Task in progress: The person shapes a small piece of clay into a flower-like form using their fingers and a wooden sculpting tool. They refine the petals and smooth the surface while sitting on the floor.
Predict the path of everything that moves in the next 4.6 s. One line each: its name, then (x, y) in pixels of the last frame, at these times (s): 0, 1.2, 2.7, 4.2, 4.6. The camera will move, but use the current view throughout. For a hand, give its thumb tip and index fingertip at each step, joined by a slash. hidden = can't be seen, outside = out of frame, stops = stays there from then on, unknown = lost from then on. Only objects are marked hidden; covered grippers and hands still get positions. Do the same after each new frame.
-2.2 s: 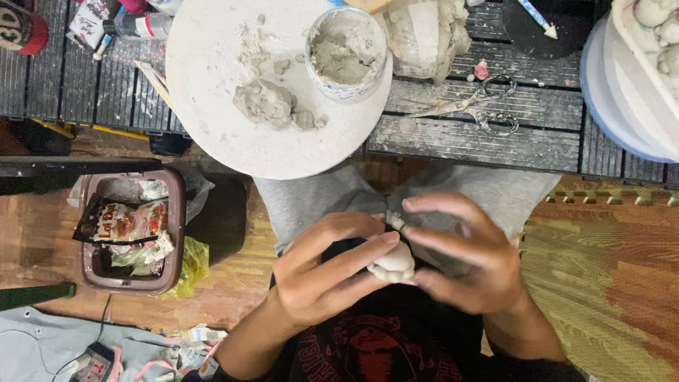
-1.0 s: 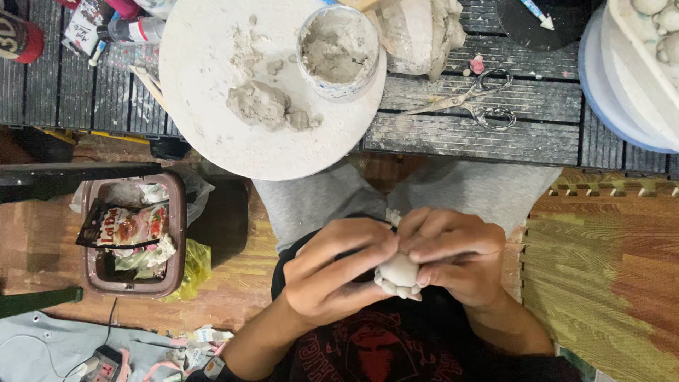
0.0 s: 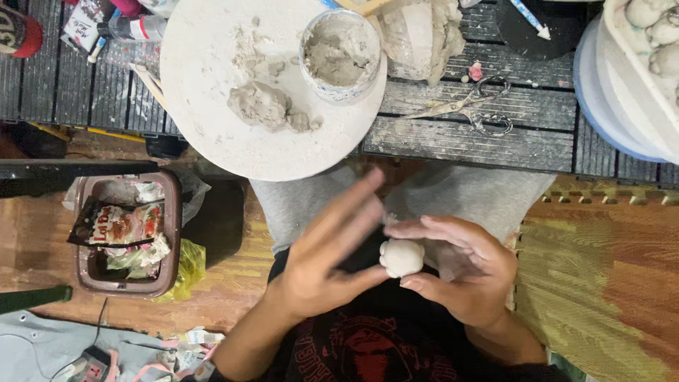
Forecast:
small gray clay flower: (402, 258) (407, 308) (375, 262) (396, 254) (394, 256)
left hand: (399, 276)/(381, 204) (394, 333)/(416, 296) (406, 276)/(363, 235) (410, 279)/(382, 238) (408, 275)/(394, 238)
right hand: (409, 281)/(427, 217) (420, 322)/(439, 276) (439, 254)/(382, 180) (405, 250)/(452, 221) (401, 248)/(453, 222)

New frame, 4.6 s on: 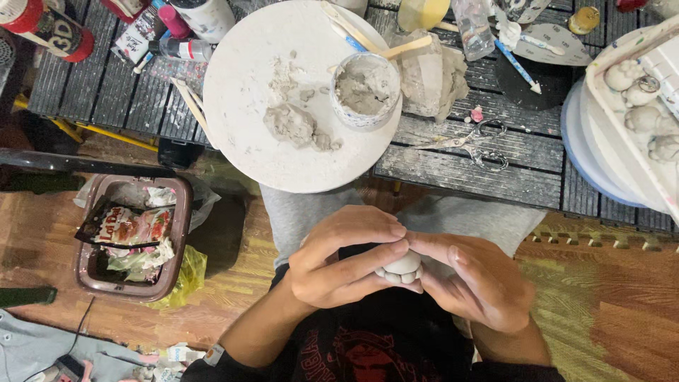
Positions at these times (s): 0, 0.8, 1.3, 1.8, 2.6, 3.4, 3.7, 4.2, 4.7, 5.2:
small gray clay flower: (400, 266) (406, 262) (412, 265) (404, 263) (405, 268) (407, 269) (401, 277) (373, 251) (392, 260) (407, 269)
left hand: (411, 286)/(403, 248) (415, 291)/(410, 243) (405, 280)/(407, 244) (402, 276)/(388, 231) (395, 292)/(387, 282) (399, 278)/(436, 299) (403, 287)/(426, 261) (370, 269)/(380, 234) (391, 272)/(386, 258) (393, 293)/(417, 249)
right hand: (404, 263)/(457, 235) (419, 263)/(468, 230) (421, 266)/(471, 231) (413, 267)/(480, 226) (413, 311)/(427, 242) (415, 292)/(405, 233) (397, 284)/(399, 252) (404, 253)/(406, 219) (410, 284)/(406, 232) (407, 291)/(426, 242)

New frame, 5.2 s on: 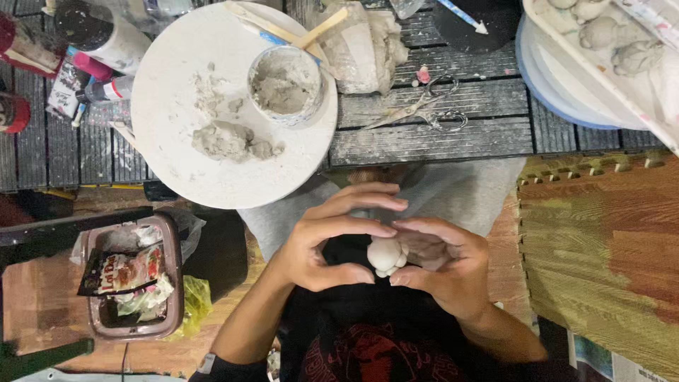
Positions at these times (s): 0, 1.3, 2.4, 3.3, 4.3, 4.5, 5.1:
small gray clay flower: (386, 255) (374, 266) (384, 266) (379, 280) (355, 263) (353, 255) (349, 236)
left hand: (373, 284)/(387, 234) (365, 288)/(378, 251) (377, 285)/(378, 249) (380, 289)/(371, 263) (368, 280)/(348, 243) (364, 272)/(346, 236) (361, 250)/(344, 218)
right hand: (395, 275)/(404, 221) (398, 280)/(390, 235) (385, 284)/(397, 265) (394, 297)/(396, 258) (440, 218)/(425, 228) (419, 207)/(407, 213) (391, 193)/(387, 178)

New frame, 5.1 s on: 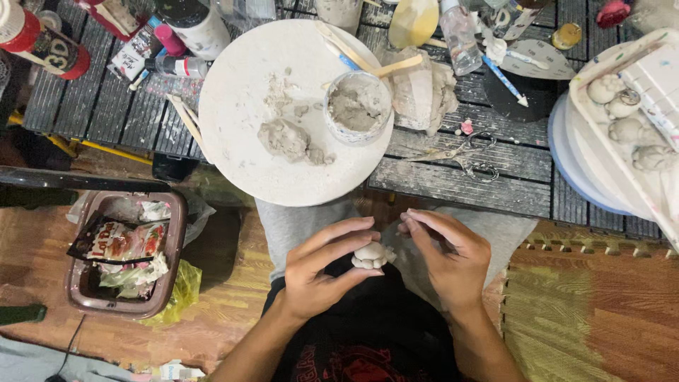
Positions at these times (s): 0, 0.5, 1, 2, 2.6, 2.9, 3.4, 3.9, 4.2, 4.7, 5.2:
small gray clay flower: (369, 255) (374, 252) (380, 248) (380, 252) (382, 268) (401, 262) (413, 259) (404, 254) (402, 258) (423, 284) (427, 276)
left hand: (377, 271)/(369, 236) (379, 266)/(376, 233) (384, 262)/(383, 230) (391, 269)/(383, 254) (377, 273)/(362, 287) (400, 274)/(384, 291) (408, 267)/(418, 258) (405, 267)/(409, 242) (408, 279)/(408, 261) (416, 317)/(418, 276) (426, 308)/(430, 253)
right hand: (413, 224)/(413, 209) (424, 224)/(411, 226) (406, 219)/(401, 202) (431, 203)/(413, 197) (416, 202)/(411, 183) (423, 219)/(428, 205) (457, 225)/(461, 231) (425, 283)/(427, 210) (410, 293)/(429, 256) (432, 299)/(448, 286) (421, 305)/(437, 307)

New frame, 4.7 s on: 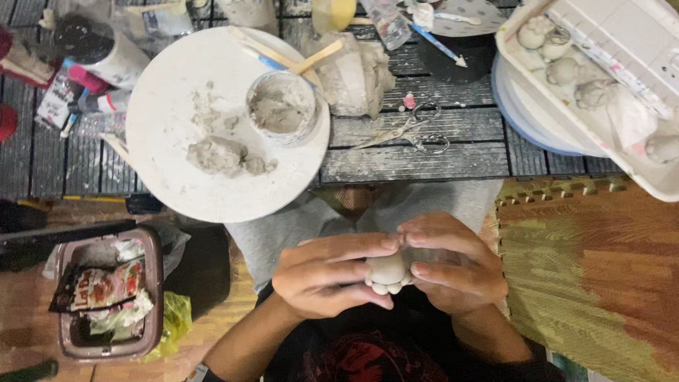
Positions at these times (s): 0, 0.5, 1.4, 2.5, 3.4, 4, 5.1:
small gray clay flower: (388, 271) (389, 262) (350, 225) (346, 223) (312, 254) (331, 262) (331, 244)
left hand: (386, 306)/(376, 265) (389, 296)/(376, 242) (349, 252)/(346, 212) (351, 239)/(348, 186) (307, 278)/(321, 190) (316, 280)/(347, 190) (351, 253)/(343, 227)
right hand: (404, 282)/(415, 267) (395, 290)/(407, 290) (372, 230)/(373, 232) (349, 252)/(376, 202) (316, 278)/(312, 213) (325, 296)/(330, 217) (341, 65)/(339, 26)

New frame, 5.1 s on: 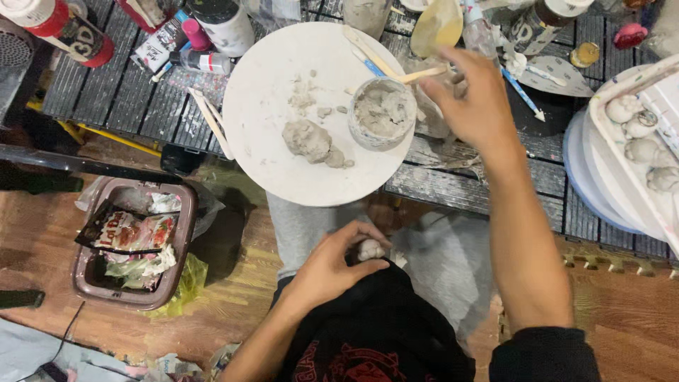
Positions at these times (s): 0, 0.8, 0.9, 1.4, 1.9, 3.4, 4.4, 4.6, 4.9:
small gray clay flower: (369, 250) (374, 237) (376, 241) (370, 219) (379, 223) (398, 244) (406, 273) stops
wooden sculpting knife: (418, 75) (420, 91) (425, 85) (494, 132) (483, 197) (458, 294) (488, 272) (504, 273) (496, 281)
left hand: (388, 265)/(385, 237) (376, 246)/(379, 219) (376, 251)/(382, 224) (380, 233)/(383, 201) (388, 246)/(390, 204) (389, 262)/(406, 221) (393, 297)/(405, 252) stops
right hand: (427, 87)/(438, 51) (433, 101)/(439, 92) (447, 89)/(452, 78) (531, 125)/(515, 140) (517, 184)/(495, 194) (449, 295)/(457, 288) (508, 271)/(483, 272) (527, 274)/(505, 274) (512, 283)/(489, 282)

